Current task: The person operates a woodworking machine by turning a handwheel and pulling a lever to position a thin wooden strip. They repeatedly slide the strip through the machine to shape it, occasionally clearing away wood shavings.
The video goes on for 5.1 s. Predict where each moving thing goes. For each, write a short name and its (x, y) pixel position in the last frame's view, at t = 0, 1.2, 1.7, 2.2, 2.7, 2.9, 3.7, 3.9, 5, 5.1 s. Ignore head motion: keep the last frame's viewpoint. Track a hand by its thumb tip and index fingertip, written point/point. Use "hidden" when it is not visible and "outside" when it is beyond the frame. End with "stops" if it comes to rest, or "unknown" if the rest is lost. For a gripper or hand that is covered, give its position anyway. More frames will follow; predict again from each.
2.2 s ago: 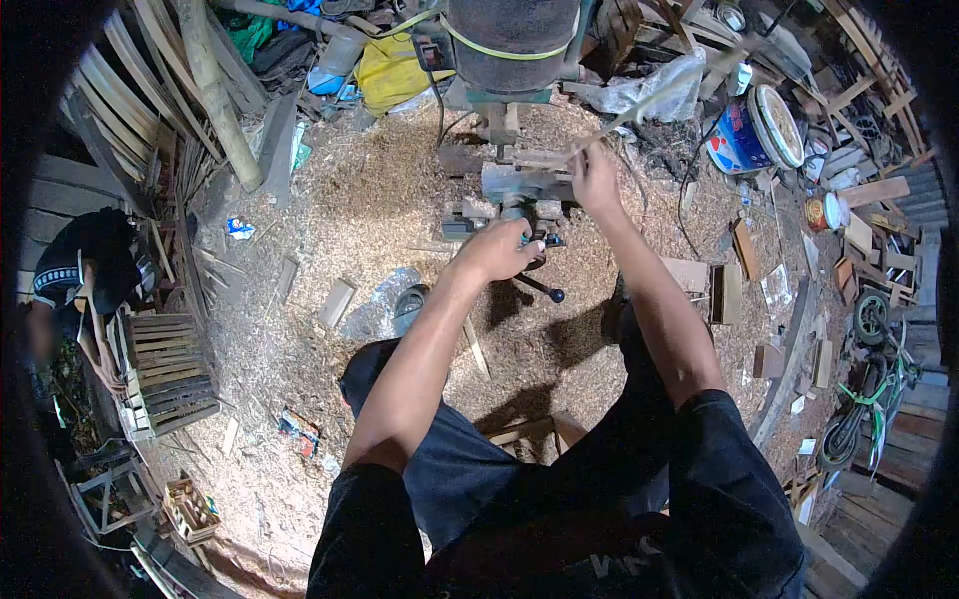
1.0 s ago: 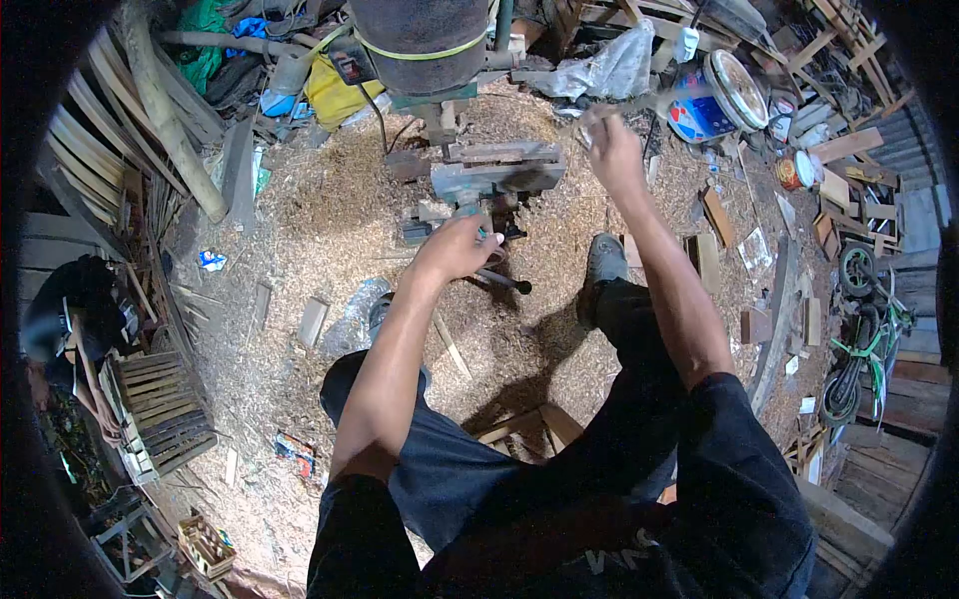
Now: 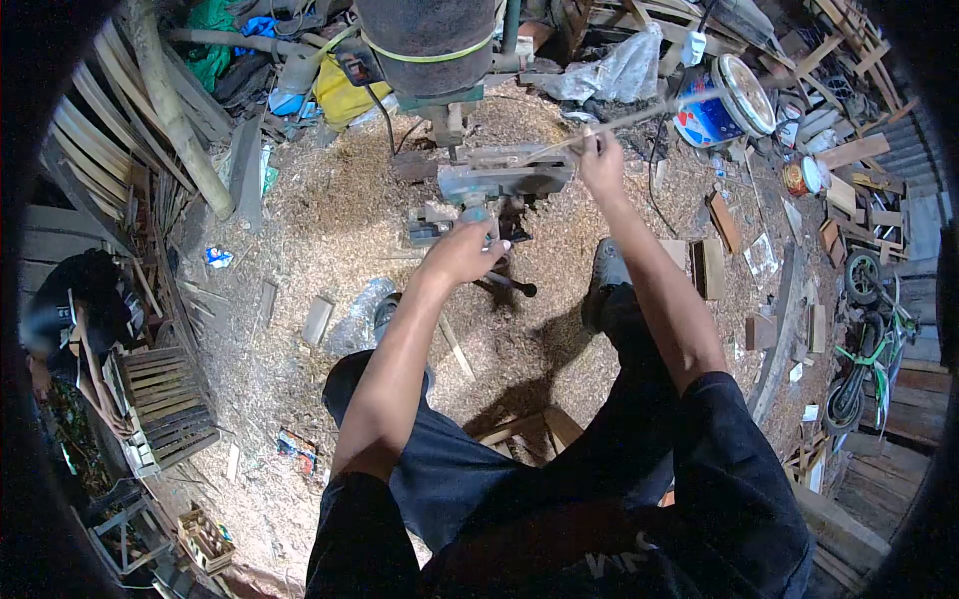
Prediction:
thin wooden strip: (629, 120) (664, 86) (597, 151) (600, 161) (598, 144) (652, 116) (645, 156) (626, 165) (539, 211) (539, 211)
left hand: (505, 246)/(489, 238) (502, 247)/(488, 239) (486, 244)/(471, 236) (484, 245)/(471, 234) (483, 244)/(473, 232) (482, 245)/(470, 235) (479, 240)/(466, 235) (473, 237)/(458, 237) (489, 233)/(478, 244) (489, 233)/(479, 242)
right hand: (582, 131)/(582, 128) (567, 127)/(565, 129) (540, 147)/(537, 149) (550, 147)/(545, 151) (531, 134)/(526, 133) (545, 120)/(548, 127) (630, 140)/(615, 141) (600, 175)/(582, 191) (512, 287)/(524, 286) (511, 284)/(523, 287)

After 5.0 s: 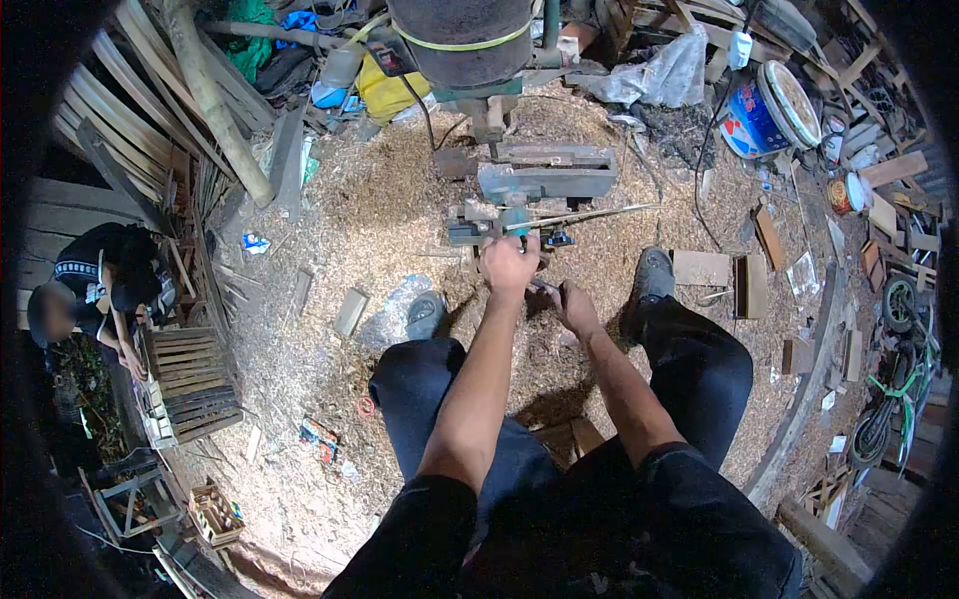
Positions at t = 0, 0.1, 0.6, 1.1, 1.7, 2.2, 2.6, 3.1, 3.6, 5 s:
left hand: (528, 235)/(516, 246) (528, 235)/(518, 243) (531, 237)/(522, 245) (522, 239)/(512, 245) (515, 238)/(507, 248) (506, 235)/(498, 246) (505, 236)/(498, 245) (503, 241)/(495, 253) (503, 242)/(497, 253) (491, 240)/(488, 259)
right hand: (550, 292)/(562, 292) (549, 290)/(562, 293) (548, 287)/(561, 294) (539, 285)/(547, 294) (537, 266)/(551, 260) (555, 233)/(557, 237) (563, 238)/(550, 246) (566, 236)/(559, 246) (569, 231)/(573, 242) (535, 278)/(536, 287)

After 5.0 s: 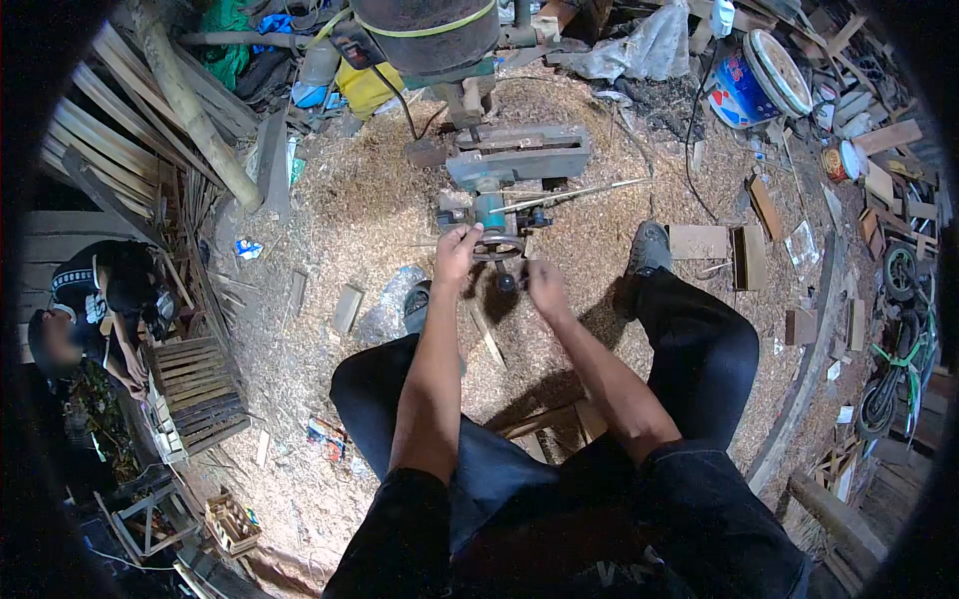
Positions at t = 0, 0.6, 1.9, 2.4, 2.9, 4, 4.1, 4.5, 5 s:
long green lever with black grip: (521, 12) (521, 12) (521, 12) hidden hidden hidden outside outside hidden
gray machine motor head: (430, 33) (430, 33) (430, 33) (431, 6) outside outside outside (420, 17) (420, 17)
left hand: (478, 225)/(477, 245) (472, 224)/(478, 237) outside unknown
right hand: (526, 261)/(528, 269) (532, 223)/(538, 223) outside unknown

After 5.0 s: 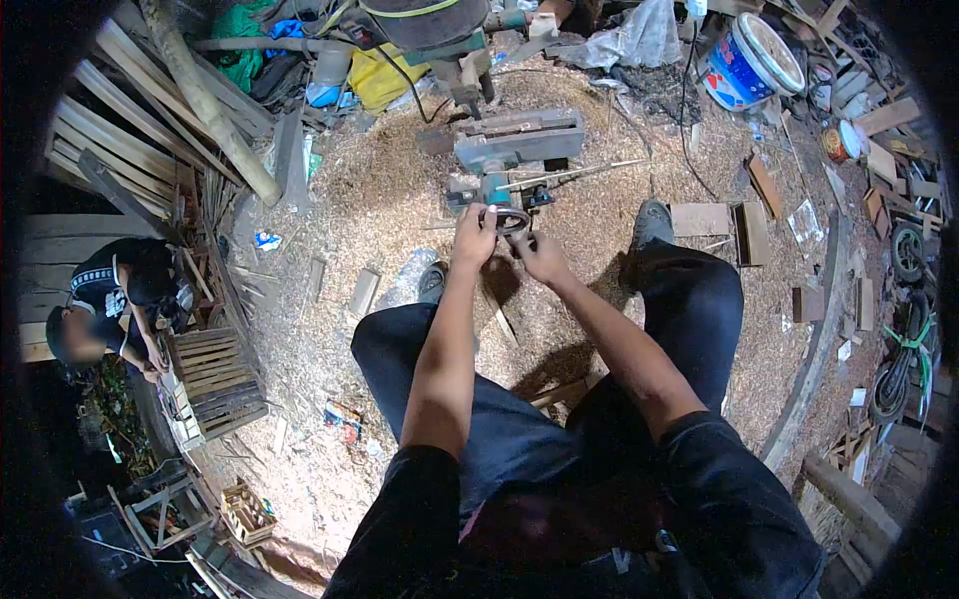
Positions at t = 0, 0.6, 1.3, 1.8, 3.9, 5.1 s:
gray machine motor head: (427, 19) (427, 19) (427, 19) (427, 19) outside hidden
left hand: (494, 209)/(486, 211) (490, 209)/(487, 211) (488, 209)/(485, 213) (487, 214)/(483, 217) outside unknown
right hand: (516, 236)/(528, 240) (529, 241)/(532, 251) (536, 191)/(549, 194) (558, 197)/(549, 208) unknown

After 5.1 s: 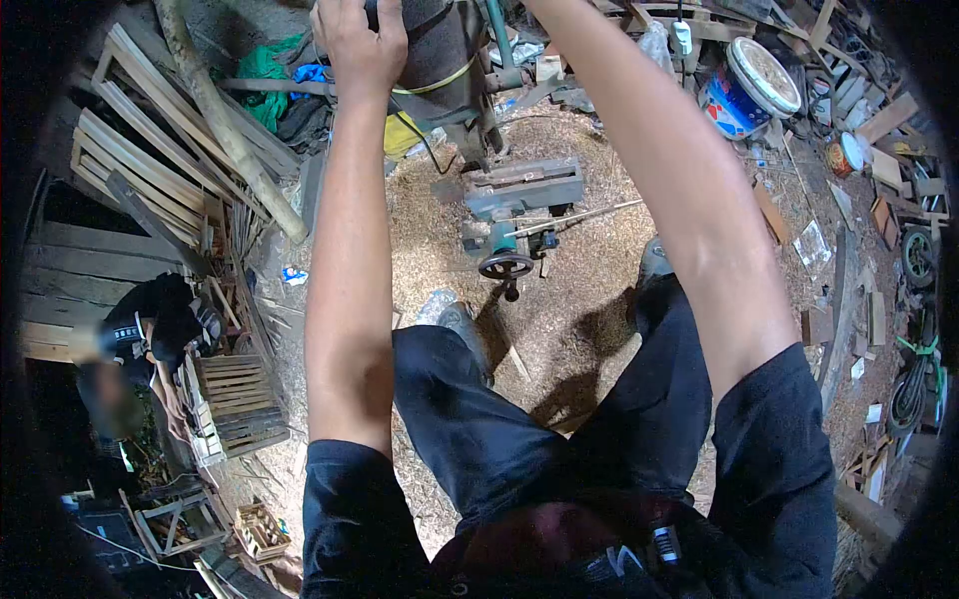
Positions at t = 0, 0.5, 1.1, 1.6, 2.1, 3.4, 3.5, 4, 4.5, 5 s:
long green lever with black grip: hidden (481, 42) (481, 42) (481, 42) (481, 42) (481, 42) (481, 42) outside outside (324, 105)
gray machine motor head: hidden (417, 73) (417, 73) (417, 73) (417, 73) (401, 24) (401, 22) (397, 23) (409, 39) (419, 55)

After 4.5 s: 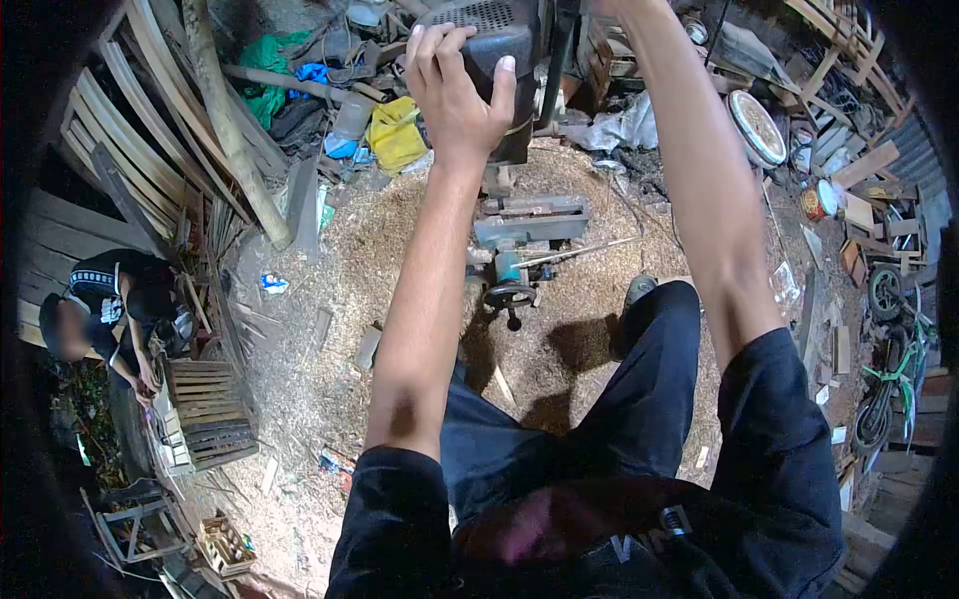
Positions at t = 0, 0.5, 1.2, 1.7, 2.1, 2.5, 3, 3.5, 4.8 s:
long green lever with black grip: (572, 45) (641, 177) (576, 206) (524, 213) (541, 210) (547, 218) (555, 222) (552, 222) (593, 223)
gray machine motor head: (487, 65) (493, 83) (482, 105) stops

